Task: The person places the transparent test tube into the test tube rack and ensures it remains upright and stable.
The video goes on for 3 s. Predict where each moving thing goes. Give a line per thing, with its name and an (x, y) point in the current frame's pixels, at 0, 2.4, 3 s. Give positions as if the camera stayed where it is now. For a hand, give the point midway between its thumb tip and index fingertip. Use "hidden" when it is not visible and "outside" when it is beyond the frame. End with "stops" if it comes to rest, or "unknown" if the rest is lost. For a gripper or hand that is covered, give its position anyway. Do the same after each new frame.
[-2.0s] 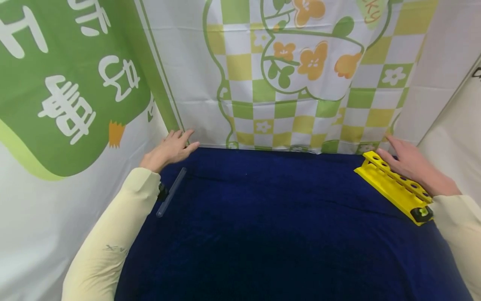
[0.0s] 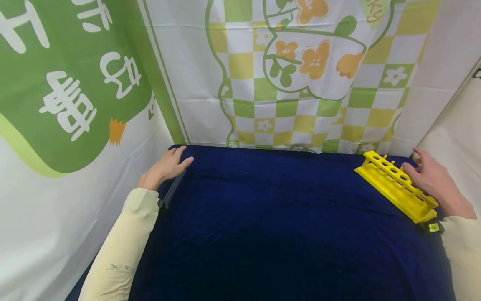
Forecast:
left hand: (184, 152) (176, 166) (176, 165)
right hand: (399, 155) (430, 183) (433, 185)

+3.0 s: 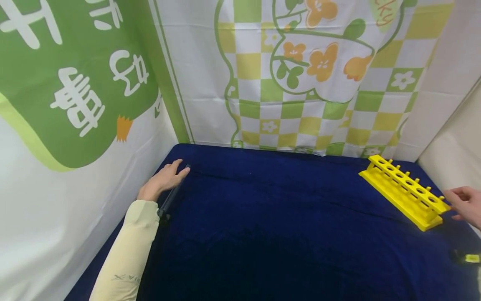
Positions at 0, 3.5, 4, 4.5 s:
left hand: (181, 164) (181, 172) (181, 173) (181, 177)
right hand: (439, 191) (420, 206) (422, 204) unknown

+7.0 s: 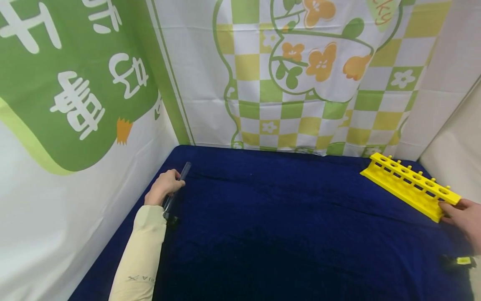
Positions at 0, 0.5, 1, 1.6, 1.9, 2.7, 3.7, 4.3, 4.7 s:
yellow test tube rack: (409, 186) (408, 187) (406, 187) (405, 187) (403, 187) (402, 186) (401, 186) stops
right hand: (436, 202) (437, 200) (436, 200) (435, 200) (433, 200) (431, 198) stops

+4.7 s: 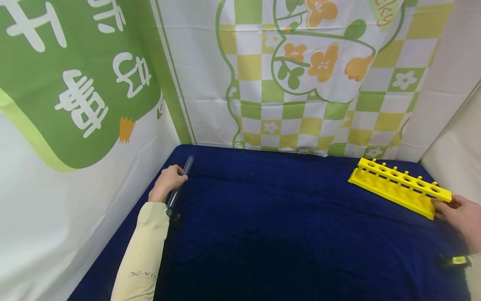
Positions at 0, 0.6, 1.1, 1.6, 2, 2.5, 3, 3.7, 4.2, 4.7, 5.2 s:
transparent test tube: (180, 182) (181, 181) (183, 181) (183, 180) (184, 180) (185, 179) (187, 178) (189, 176) (192, 174) stops
yellow test tube rack: (398, 187) (396, 186) (394, 186) (394, 187) (393, 188) (390, 187) (388, 187) (386, 187) (383, 187) (382, 186) (379, 186)
left hand: (179, 174) (180, 174) (181, 173) (182, 173) (183, 172) (184, 172) (186, 170) (187, 168) (189, 166) stops
right hand: (428, 198) (425, 198) (423, 198) (422, 198) (421, 197) (418, 197) (416, 197) (413, 197) (410, 196) (408, 196) (405, 195)

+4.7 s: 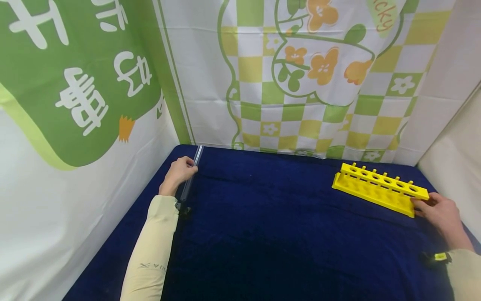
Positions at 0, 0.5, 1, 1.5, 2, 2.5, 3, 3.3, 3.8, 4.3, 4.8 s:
transparent test tube: (192, 172) (193, 171) (195, 169) (199, 167) (202, 166) (203, 164) (205, 163) (207, 162) stops
yellow test tube rack: (380, 189) (377, 189) (375, 188) (375, 188) (374, 188) (372, 188) (369, 187) (368, 188) (366, 188) stops
left hand: (189, 165) (191, 164) (193, 161) (197, 159) (199, 157) (200, 156) (202, 155) stops
right hand: (405, 199) (402, 197) (399, 198) (398, 197) (398, 196) (396, 195) (393, 195) (392, 194) (390, 194) (389, 194) (386, 194)

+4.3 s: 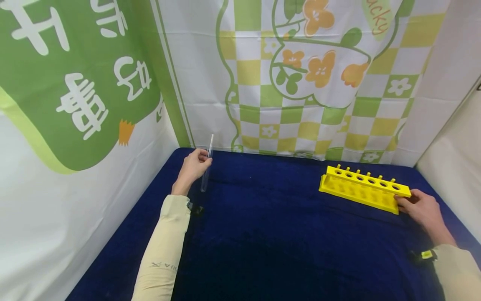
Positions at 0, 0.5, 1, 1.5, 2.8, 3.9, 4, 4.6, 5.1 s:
transparent test tube: (207, 163) (208, 162) (210, 161) (212, 160) (214, 159) (216, 159) stops
yellow test tube rack: (364, 189) (362, 189) (360, 190) (358, 189) (355, 189) (353, 190) (352, 190) (350, 189) (348, 190)
left hand: (205, 156) (204, 155) (207, 155) (207, 153) (209, 153) (212, 154) stops
right hand: (388, 195) (385, 195) (382, 194) (380, 195) (377, 195) (374, 195) (374, 195) stops

